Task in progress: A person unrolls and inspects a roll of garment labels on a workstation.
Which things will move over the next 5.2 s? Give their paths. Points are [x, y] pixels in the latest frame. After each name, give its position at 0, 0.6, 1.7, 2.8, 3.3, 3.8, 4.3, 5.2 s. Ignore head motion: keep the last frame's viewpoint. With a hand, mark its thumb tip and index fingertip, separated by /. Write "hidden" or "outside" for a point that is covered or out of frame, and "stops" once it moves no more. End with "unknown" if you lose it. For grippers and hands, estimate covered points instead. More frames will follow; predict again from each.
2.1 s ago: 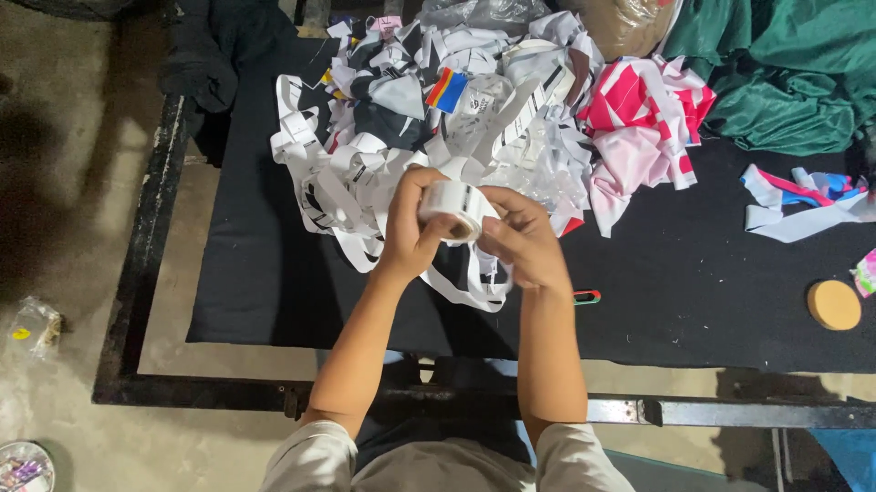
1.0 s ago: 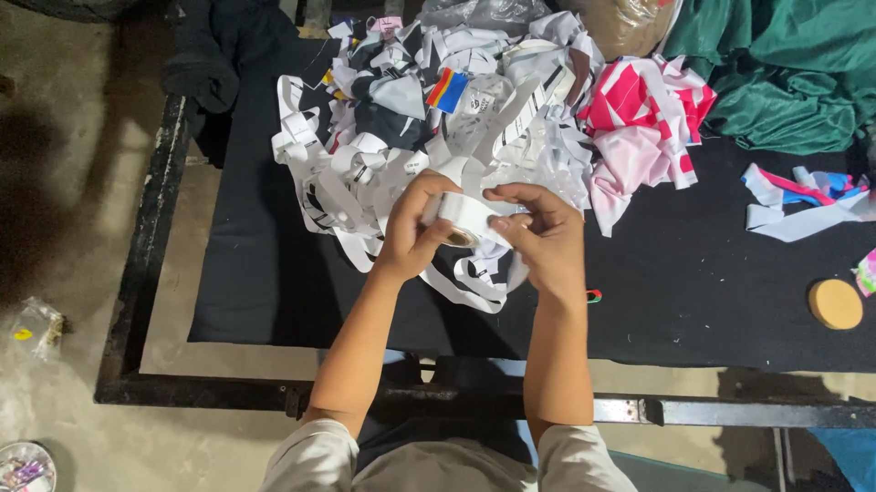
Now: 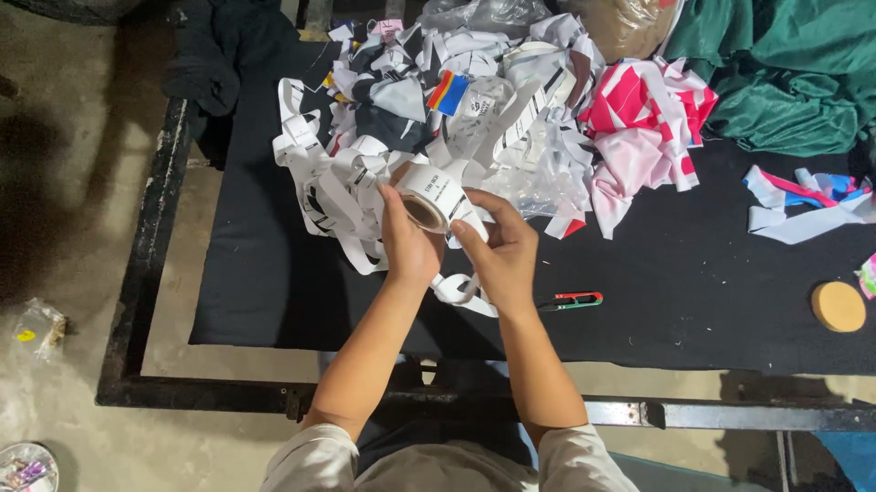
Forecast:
roll of white garment labels: [430, 200] [429, 202] [478, 207] [515, 187] [519, 195] [500, 208] [729, 195] [762, 216]
tangled white label strip: [349, 198] [349, 198] [349, 198] [349, 198] [349, 198] [349, 198] [390, 192] [446, 179]
left hand: [383, 183]/[412, 157] [384, 195]/[409, 165] [483, 215]/[478, 170] [514, 230]/[497, 181] [503, 227]/[502, 192] [488, 224]/[482, 181] [466, 238]/[462, 238] [353, 77]/[333, 66]
right hand: [454, 221]/[466, 196] [485, 220]/[497, 211] [483, 228]/[491, 236] [513, 206]/[513, 212] [522, 209]/[520, 218] [486, 240]/[502, 230] [736, 228]/[744, 191] [770, 249]/[753, 229]

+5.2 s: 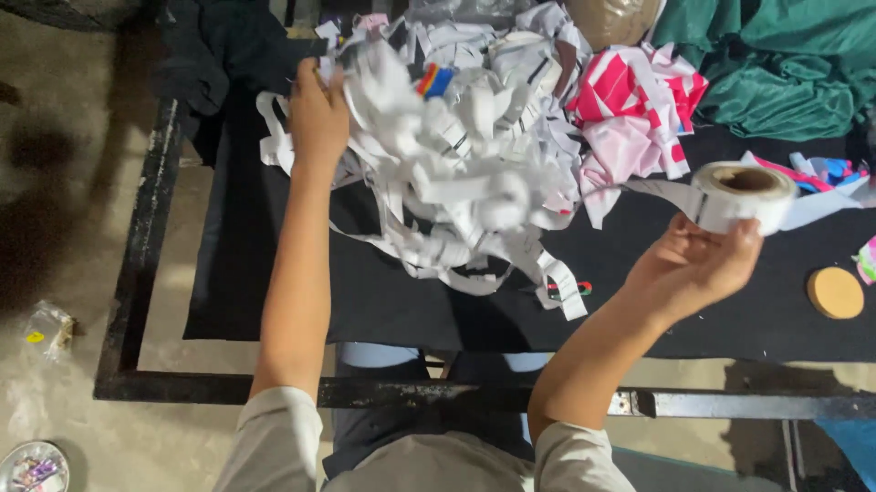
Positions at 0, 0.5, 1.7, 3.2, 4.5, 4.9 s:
roll of white garment labels: [740, 197] [570, 200] [505, 177] [476, 180] [493, 193] [476, 194]
tangled white label strip: [431, 171] [392, 160] stops
left hand: [336, 71]/[317, 61] [525, 250]/[514, 162] [495, 208]/[485, 181] [463, 203]/[469, 189] [490, 226]/[481, 213] [465, 214]/[477, 209]
right hand: [748, 229]/[734, 211] [583, 225]/[582, 209] [490, 205]/[500, 199] [478, 214]/[484, 198] [488, 217]/[492, 204] [468, 230]/[477, 215]

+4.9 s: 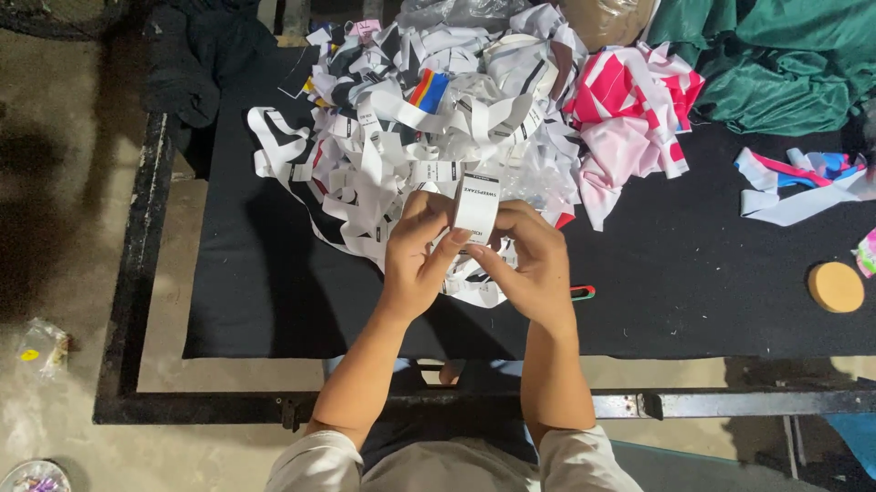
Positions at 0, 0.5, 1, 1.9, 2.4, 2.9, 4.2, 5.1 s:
roll of white garment labels: [476, 208] [490, 206] [511, 193] [500, 197] [498, 205] [478, 206] [483, 216] [495, 226]
left hand: [465, 230]/[477, 224] [476, 235]/[486, 202] [501, 238]/[482, 184] [478, 228]/[484, 198] [485, 244]/[478, 186] [475, 235]/[474, 171] [500, 263]/[456, 168] [473, 256]/[445, 262]
right hand: [468, 245]/[478, 229] [504, 226]/[494, 221] [495, 219]/[504, 224] [501, 233]/[502, 215] [495, 240]/[496, 219] [471, 252]/[471, 235] [513, 233]/[489, 241] [537, 233]/[508, 240]

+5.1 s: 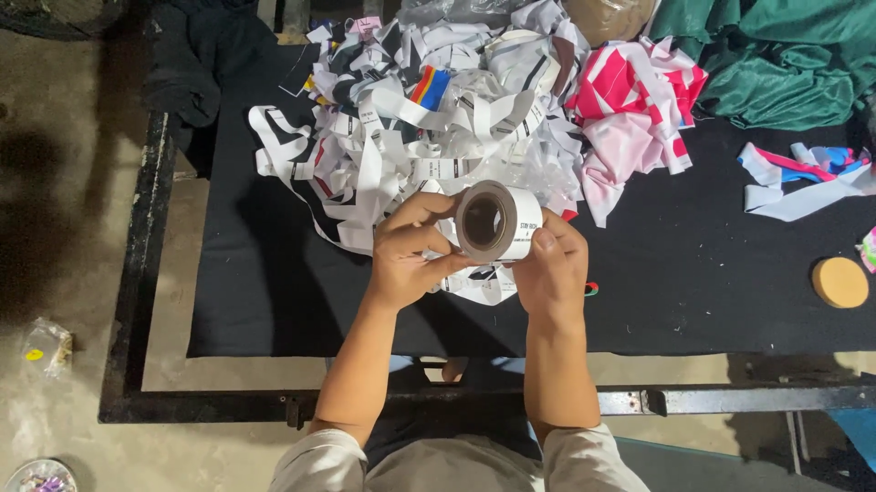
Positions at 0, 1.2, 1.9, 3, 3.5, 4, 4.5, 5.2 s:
roll of white garment labels: [497, 223] [485, 210] [535, 189] [798, 221] [788, 213] [780, 213] [753, 196] [840, 259]
tangled white label strip: [387, 174] [387, 174] [387, 174] [428, 226] [413, 234] [426, 169] [427, 166] [411, 188]
left hand: [475, 253]/[446, 260] [477, 234]/[470, 229] [502, 248]/[477, 166] [386, 134]/[398, 174] [434, 240]/[390, 152] [395, 130]/[381, 84] [397, 142]/[397, 127] [297, 99]/[302, 107]
right hand: [539, 230]/[510, 237] [507, 228]/[487, 215] [545, 218]/[554, 191] [799, 254]/[784, 242] [791, 237]/[752, 247] [785, 240]/[750, 244] [753, 219]/[735, 218] [830, 274]/[844, 265]

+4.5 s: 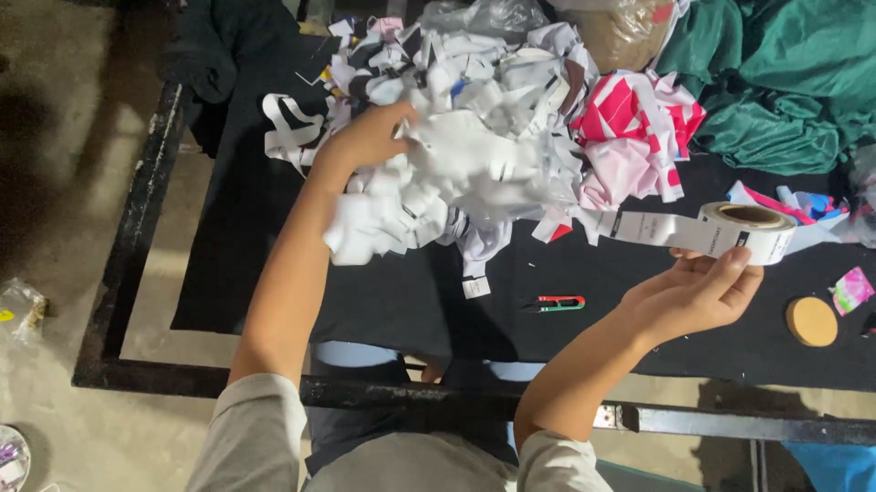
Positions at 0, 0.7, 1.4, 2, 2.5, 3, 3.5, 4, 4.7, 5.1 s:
roll of white garment labels: [746, 232] [817, 301] [625, 202] [552, 200] [527, 200] [513, 218] [518, 219] [501, 214] [497, 205] [493, 207]
tangled white label strip: [438, 171] [427, 188] [403, 186] stops
left hand: [411, 144]/[413, 129] [330, 89]/[331, 98] [499, 238]/[507, 205] [523, 239]/[537, 212] [504, 238]/[515, 208] [506, 257]/[497, 234] [509, 255]/[508, 233] [493, 238]/[486, 233] [494, 234]/[479, 227] [484, 233]/[476, 233]
right hand: [744, 254]/[727, 251] [808, 314]/[820, 308] [628, 228]/[635, 208] [543, 223]/[547, 221] [525, 228]/[526, 221] [529, 244]/[518, 238] [518, 244]/[516, 238] [497, 250]/[509, 230] [498, 229]/[499, 214] [498, 232]/[500, 216]

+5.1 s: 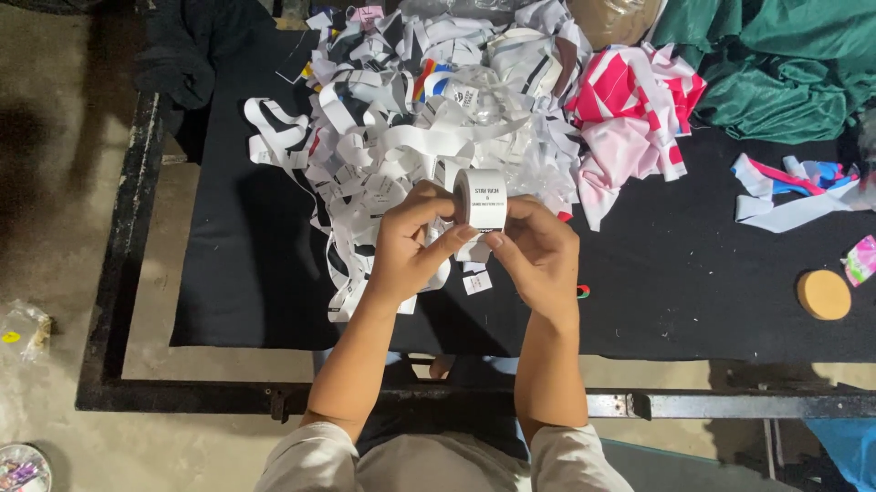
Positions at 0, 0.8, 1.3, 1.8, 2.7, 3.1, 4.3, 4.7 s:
roll of white garment labels: [480, 200] [480, 198] [485, 203] [487, 211] [494, 201] [496, 199] [497, 210] [498, 211]
left hand: [472, 228]/[464, 228] [474, 231]/[469, 223] [484, 235]/[472, 221] [489, 248]/[474, 230] [495, 248]/[486, 204] [493, 242]/[480, 193] [496, 246]/[491, 235] [495, 246]/[492, 235]
right hand: [487, 226]/[488, 209] [492, 221]/[489, 203] [495, 222]/[493, 215] [502, 219]/[496, 217] [488, 227]/[500, 222] [490, 223]/[503, 220] [506, 229]/[508, 227] [517, 223]/[508, 219]

